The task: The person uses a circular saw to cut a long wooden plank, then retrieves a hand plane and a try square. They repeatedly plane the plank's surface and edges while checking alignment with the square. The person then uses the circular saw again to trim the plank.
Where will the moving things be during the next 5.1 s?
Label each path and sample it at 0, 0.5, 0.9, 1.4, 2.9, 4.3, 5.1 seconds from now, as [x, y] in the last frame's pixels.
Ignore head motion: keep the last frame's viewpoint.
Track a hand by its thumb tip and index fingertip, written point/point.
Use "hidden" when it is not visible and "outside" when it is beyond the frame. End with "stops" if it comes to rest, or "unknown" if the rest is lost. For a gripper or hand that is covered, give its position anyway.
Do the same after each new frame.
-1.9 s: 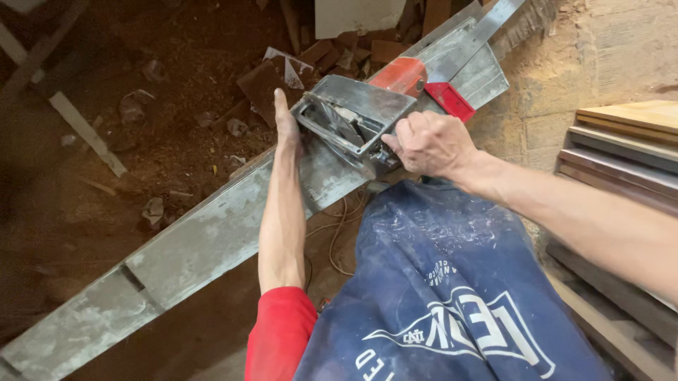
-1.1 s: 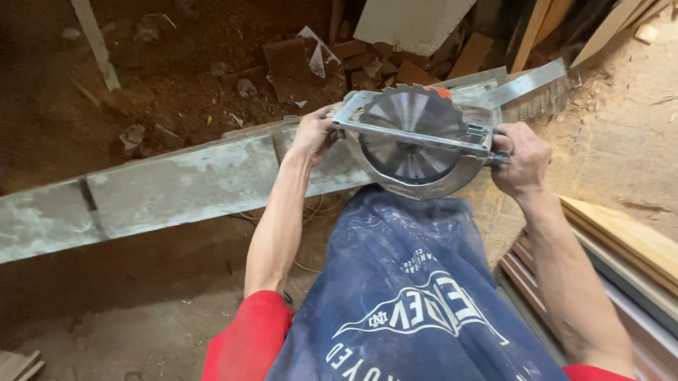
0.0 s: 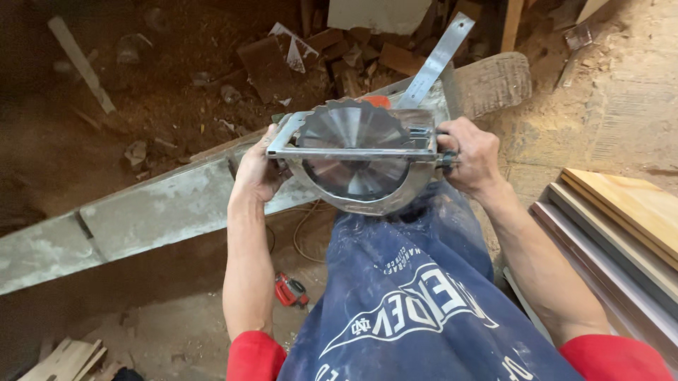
red and grey circular saw: [356, 153] [367, 136] [370, 141] [367, 146] [347, 96] [277, 162] [280, 160]
left hand: [270, 127]/[290, 131] [283, 128]/[295, 123] [283, 128]/[293, 119] [289, 135]/[289, 119] [275, 110]/[278, 96] [301, 165]/[309, 164] [297, 158]/[305, 161]
right hand: [438, 134]/[441, 133] [452, 116]/[447, 121] [450, 121]/[448, 124] [443, 125]/[443, 136] [392, 176]/[363, 153] [320, 102]/[327, 119] [332, 137]/[321, 108]

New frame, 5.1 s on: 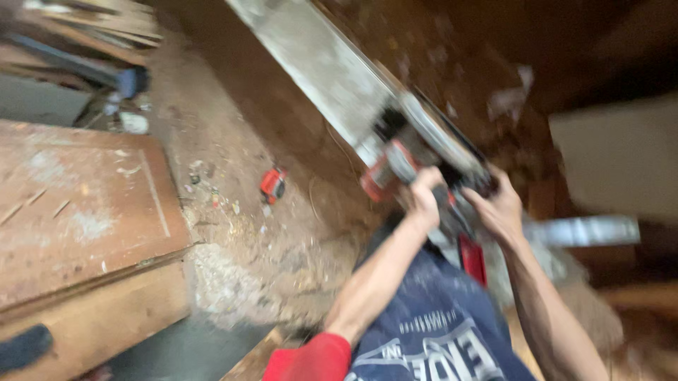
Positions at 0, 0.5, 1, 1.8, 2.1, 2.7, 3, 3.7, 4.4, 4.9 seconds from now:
red and grey circular saw: [424, 153] [415, 153] [417, 153] [421, 150] [426, 146] [432, 140] [418, 146] [292, 224] [347, 165] [370, 152]
left hand: [435, 171]/[436, 179] [401, 164]/[405, 170] [408, 156]/[408, 159] [428, 148]/[426, 155] [441, 146]/[442, 155] [453, 151]/[452, 165] [353, 193]/[362, 188] [257, 248]/[260, 247] [310, 246]/[315, 248] [326, 231]/[329, 232]
right hand: [465, 192]/[487, 169] [432, 203]/[485, 163] [443, 202]/[488, 165] [495, 162]/[481, 182] [487, 178]/[498, 173] [452, 198]/[461, 170] [398, 174]/[407, 158] [264, 250]/[269, 226] [325, 171]/[337, 160] [355, 161]/[365, 150]

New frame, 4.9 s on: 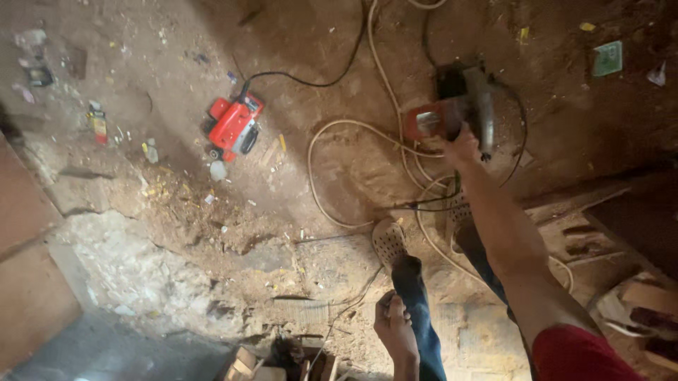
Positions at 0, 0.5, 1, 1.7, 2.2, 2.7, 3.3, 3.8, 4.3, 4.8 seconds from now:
left hand: [396, 297]/[396, 293] [403, 327]/[402, 314] outside outside outside outside outside outside outside outside
right hand: [437, 132]/[459, 111] [534, 314]/[535, 294] outside outside outside outside outside outside outside outside

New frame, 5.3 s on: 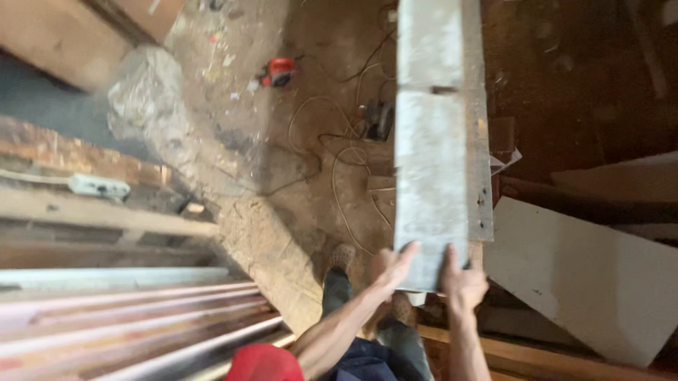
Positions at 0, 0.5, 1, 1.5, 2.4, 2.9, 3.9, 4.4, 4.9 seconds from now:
steel try square with red handle: [373, 200] [431, 192] [480, 206] [464, 200] hidden hidden hidden hidden hidden
long grey painted plank: [431, 122] [466, 132] [471, 127] [471, 127] hidden hidden hidden hidden hidden
left hand: [414, 248]/[403, 271] [439, 203]/[438, 226] [496, 217]/[480, 195] [426, 237]/[429, 224] [158, 127]/[169, 132] [59, 97]/[74, 94] outside outside outside
right hand: [448, 247]/[459, 268] [502, 211]/[522, 220] [532, 234]/[534, 236] [466, 267]/[475, 258] [230, 79]/[229, 83] [89, 50]/[86, 59] outside outside outside

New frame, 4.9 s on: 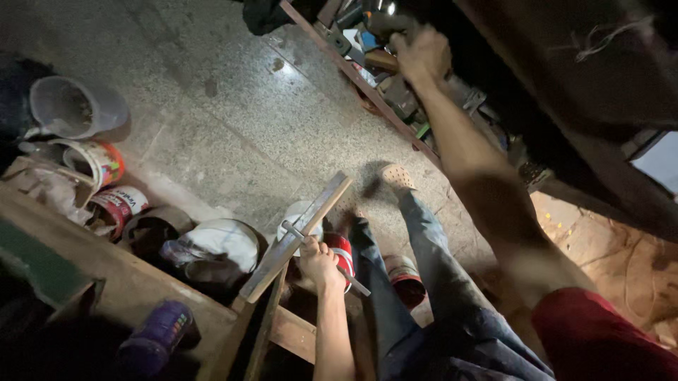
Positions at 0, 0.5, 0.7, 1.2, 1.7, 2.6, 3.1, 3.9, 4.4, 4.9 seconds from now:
long wooden gauge with metal rod: [298, 235] [325, 218] [317, 231] [335, 212] [351, 240] [335, 227] [339, 218] [308, 221] [306, 195] [285, 212]
dark wooden marking gauge: [390, 25] [378, 116] [385, 189] [488, 98] [488, 98] hidden hidden hidden hidden hidden
left hand: [308, 236]/[316, 238] [326, 228]/[331, 234] [310, 241]/[328, 237] [363, 223]/[352, 226] [374, 248]/[365, 250] [355, 238]/[345, 243] [366, 232]/[356, 230] [329, 233]/[324, 240] [332, 200]/[323, 200] [309, 216]/[305, 224]
right hand: [398, 32]/[426, 33] [380, 145]/[397, 127] [377, 220]/[388, 197] [489, 114]/[498, 125] [508, 164]/[513, 163] [477, 181]/[485, 175] [420, 184]/[426, 184] [435, 132]/[445, 127] outside/[432, 10] [359, 78]/[377, 66]

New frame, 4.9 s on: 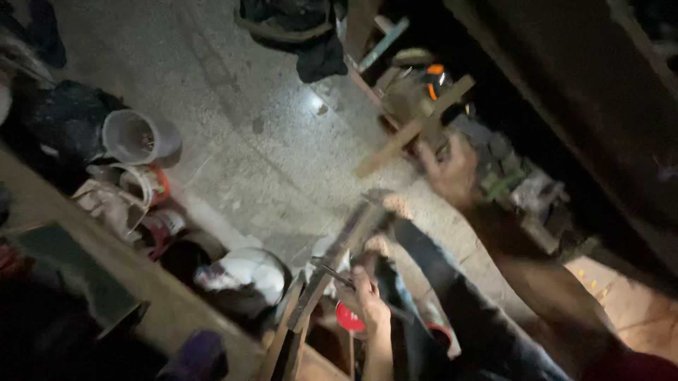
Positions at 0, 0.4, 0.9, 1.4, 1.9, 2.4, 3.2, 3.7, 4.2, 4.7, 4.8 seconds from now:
long wooden gauge with metal rod: [334, 259] [308, 369] outside outside outside outside outside outside outside outside outside
wooden marking gauge with light beam: [418, 125] [424, 296] outside outside outside outside outside outside outside outside outside
left hand: [358, 266]/[351, 273] [368, 376]/[339, 361] outside outside outside outside outside outside outside outside outside
right hand: [423, 145]/[439, 135] [430, 330]/[446, 312] outside outside outside outside outside outside outside outside outside

